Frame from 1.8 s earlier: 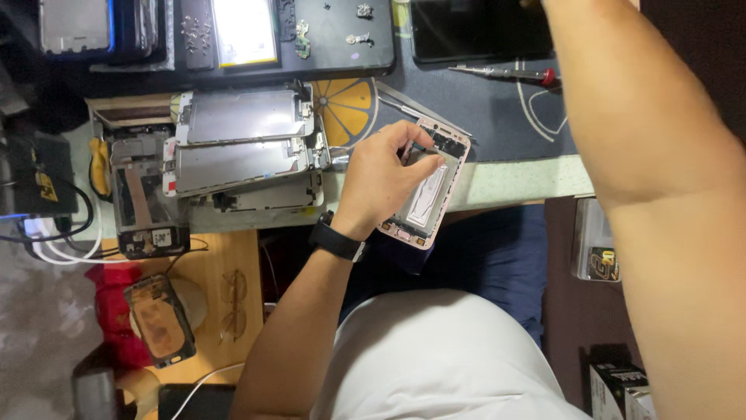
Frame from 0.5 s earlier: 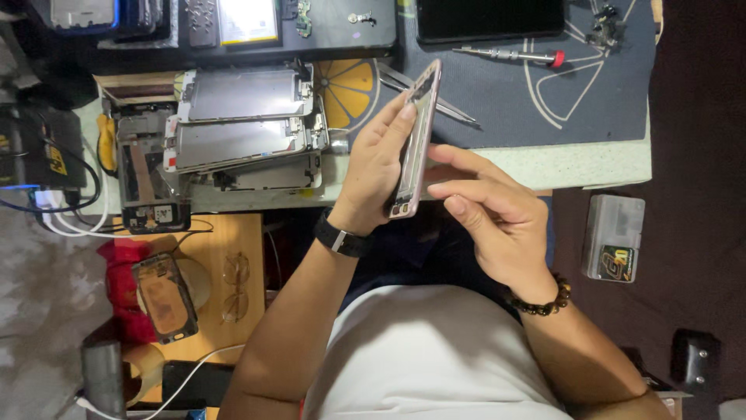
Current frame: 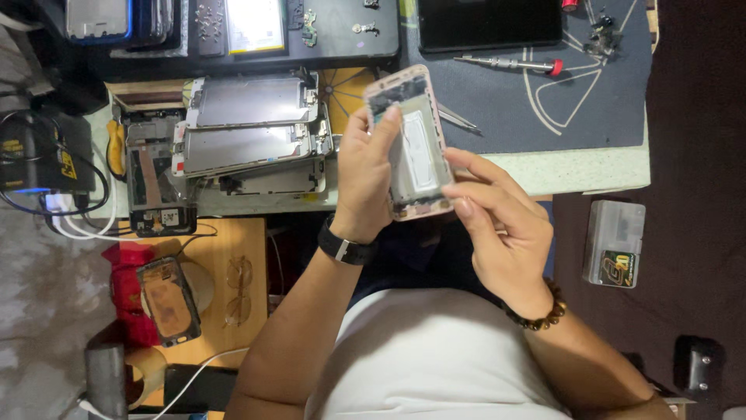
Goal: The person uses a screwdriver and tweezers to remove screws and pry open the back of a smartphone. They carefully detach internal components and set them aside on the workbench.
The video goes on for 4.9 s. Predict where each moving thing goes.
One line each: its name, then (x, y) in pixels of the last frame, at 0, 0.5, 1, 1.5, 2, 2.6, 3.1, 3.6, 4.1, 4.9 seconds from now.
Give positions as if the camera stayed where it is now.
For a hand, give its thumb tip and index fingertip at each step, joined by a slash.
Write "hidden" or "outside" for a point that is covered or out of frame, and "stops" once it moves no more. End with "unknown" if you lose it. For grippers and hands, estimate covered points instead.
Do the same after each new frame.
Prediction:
pink smartphone body: (409, 144) (392, 143) (397, 124) (395, 129) (399, 128) stops
SIM ejector pin: hidden (444, 184) (425, 163) (401, 138) (401, 134) (399, 135) (405, 148) (410, 160) (407, 161) (402, 160)
left hand: (392, 107)/(398, 98) (392, 121)/(354, 78) (371, 74)/(377, 54) (365, 74)/(386, 56) (368, 73)/(389, 56) (373, 75)/(391, 58) (370, 72)/(387, 57) (369, 72)/(386, 53) (370, 74)/(386, 55) (374, 76)/(390, 58)
right hand: (460, 200)/(449, 188) (457, 162)/(438, 171) (449, 140)/(451, 124) (421, 133)/(430, 124) (418, 136)/(422, 126) (410, 136)/(409, 132) (444, 141)/(454, 145) (427, 162)/(435, 154) (417, 162)/(420, 157) (417, 165)/(417, 158)

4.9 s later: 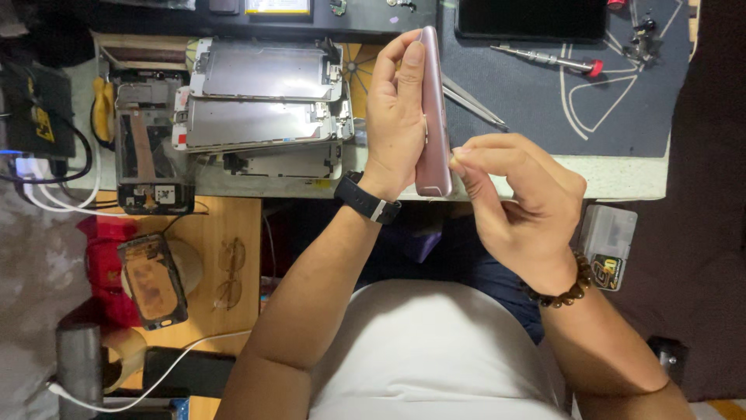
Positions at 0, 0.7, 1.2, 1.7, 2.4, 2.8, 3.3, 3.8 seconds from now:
pink smartphone body: (434, 112) (433, 111) (428, 111) (430, 113) (436, 113) (443, 118) (501, 100) (495, 103)
SIM ejector pin: (451, 155) (447, 156) (447, 157) (450, 159) (500, 93) (503, 97) hidden hidden
left hand: (414, 54)/(430, 36) (413, 52)/(431, 34) (408, 44)/(426, 32) (411, 40)/(424, 30) (411, 63)/(401, 36) (416, 67)/(416, 35) (442, 102)/(465, 96) (446, 119)/(453, 115)
right hand: (464, 161)/(468, 154) (461, 158)/(465, 153) (461, 156)/(465, 151) (463, 155)/(465, 151) (508, 92)/(507, 88) (474, 157)/(443, 149) (490, 138)/(487, 115) (479, 141)/(483, 111)

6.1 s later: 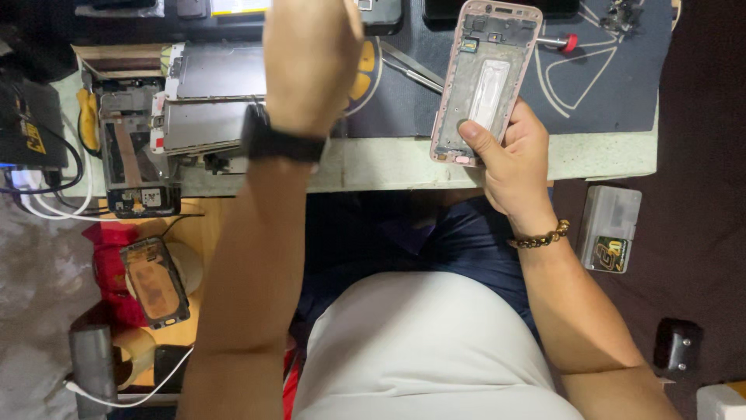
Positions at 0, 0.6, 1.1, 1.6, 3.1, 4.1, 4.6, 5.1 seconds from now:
pink smartphone body: (485, 84) (486, 83) (480, 85) (485, 86) (486, 82) (439, 105) (396, 107) (424, 140)
long SIM and memory card tray: hidden hidden hidden (430, 123) (344, 0) (336, 5) stops
left hand: (347, 12)/(353, 4) (429, 131)/(433, 126) (427, 134)/(427, 131) (423, 129)/(426, 132) outside (418, 128)/(431, 115) (375, 128)/(380, 107) (399, 141)/(402, 127)
right hand: (466, 124)/(473, 99) (466, 124)/(474, 98) (461, 127)/(470, 102) (465, 124)/(473, 99) (473, 121)/(475, 97) (452, 140)/(452, 80) (450, 150)/(464, 102) (489, 100)/(492, 96)

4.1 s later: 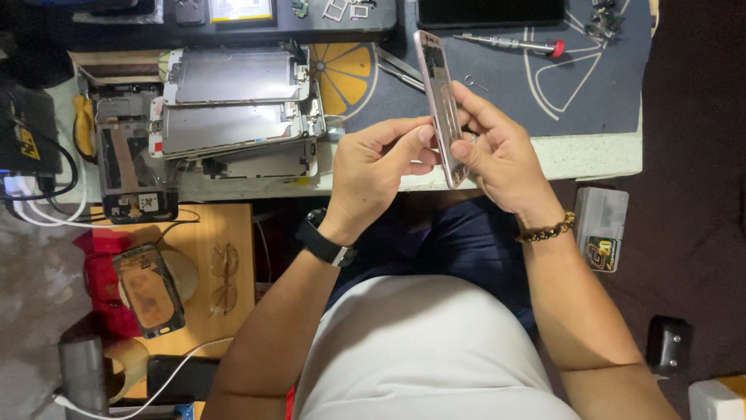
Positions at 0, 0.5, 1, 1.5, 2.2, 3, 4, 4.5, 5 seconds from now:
pink smartphone body: (442, 110) (401, 111) (430, 144) (425, 148) (428, 164) (446, 142) (441, 137) stops
silver metal pry tool: (404, 77) (404, 77) (404, 77) (404, 77) (424, 84) (553, 42) (554, 99) (561, 100) (551, 119)
left hand: (423, 132)/(435, 120) (380, 133)/(384, 112) (404, 144)/(408, 131) (404, 158)/(397, 142) (404, 167)/(399, 155) (420, 145)/(414, 132) (431, 142)/(414, 124) (435, 136)/(400, 96) (433, 135)/(394, 100)
right hand: (455, 143)/(454, 85) (453, 154)/(466, 107) (491, 104)/(494, 101) (555, 34)/(550, 29) (432, 98)/(440, 87) (543, 38)/(550, 37) (495, 127)/(520, 113) (497, 119)/(525, 110) (489, 117)/(513, 108)

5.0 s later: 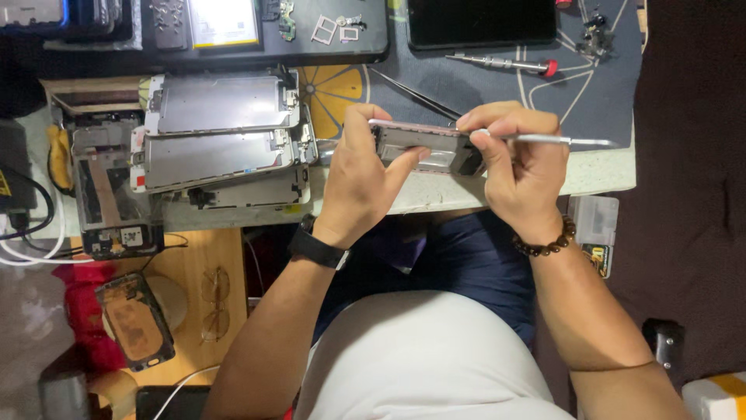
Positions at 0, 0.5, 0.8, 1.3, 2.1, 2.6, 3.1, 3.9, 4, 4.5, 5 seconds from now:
silver metal pry tool: (542, 139) (525, 166) (498, 181) (475, 196) (516, 147) (599, 151) (556, 157) (493, 151) (492, 152) (462, 180) (484, 131)
right hand: (477, 132)/(501, 123) (467, 139)/(479, 138) (451, 144)/(460, 140) (447, 153)/(448, 145) (470, 140)/(472, 135) (535, 142)/(541, 140) (489, 139)/(494, 129) (442, 137)/(447, 128) (439, 138)/(446, 129) (422, 144)/(427, 139) (434, 125)/(439, 122)

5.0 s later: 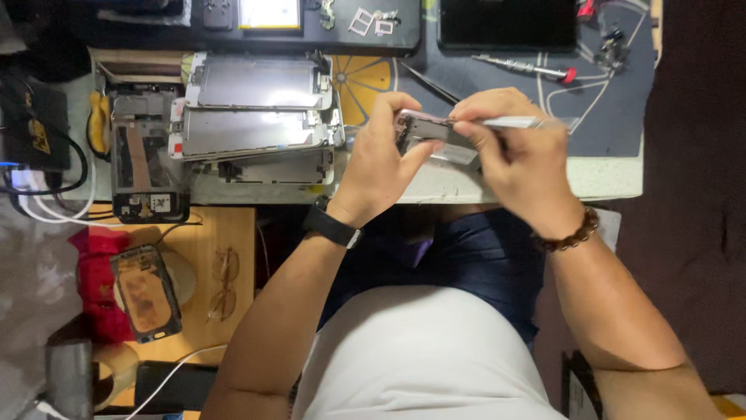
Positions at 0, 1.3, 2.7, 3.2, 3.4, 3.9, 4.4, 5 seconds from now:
pink smartphone body: (444, 140) (443, 186) (439, 193) (444, 175) (440, 178) (447, 140) stops
silver metal pry tool: (513, 123) (561, 132) (540, 143) (560, 119) (533, 114) (554, 124) (565, 125) (550, 105)
left hand: (439, 138)/(415, 100) (468, 173)/(475, 147) (467, 174)/(473, 157) (466, 170)/(455, 139) (472, 179)/(465, 140) (417, 163)/(427, 138) (413, 150)/(413, 132) (414, 148)/(410, 133)
right hand: (460, 119)/(466, 116) (497, 135)/(502, 127) (485, 138)/(484, 134) (508, 145)/(506, 136) (485, 141)/(481, 132) (515, 130)/(517, 124) (499, 127)/(502, 123) (482, 113)/(486, 107)

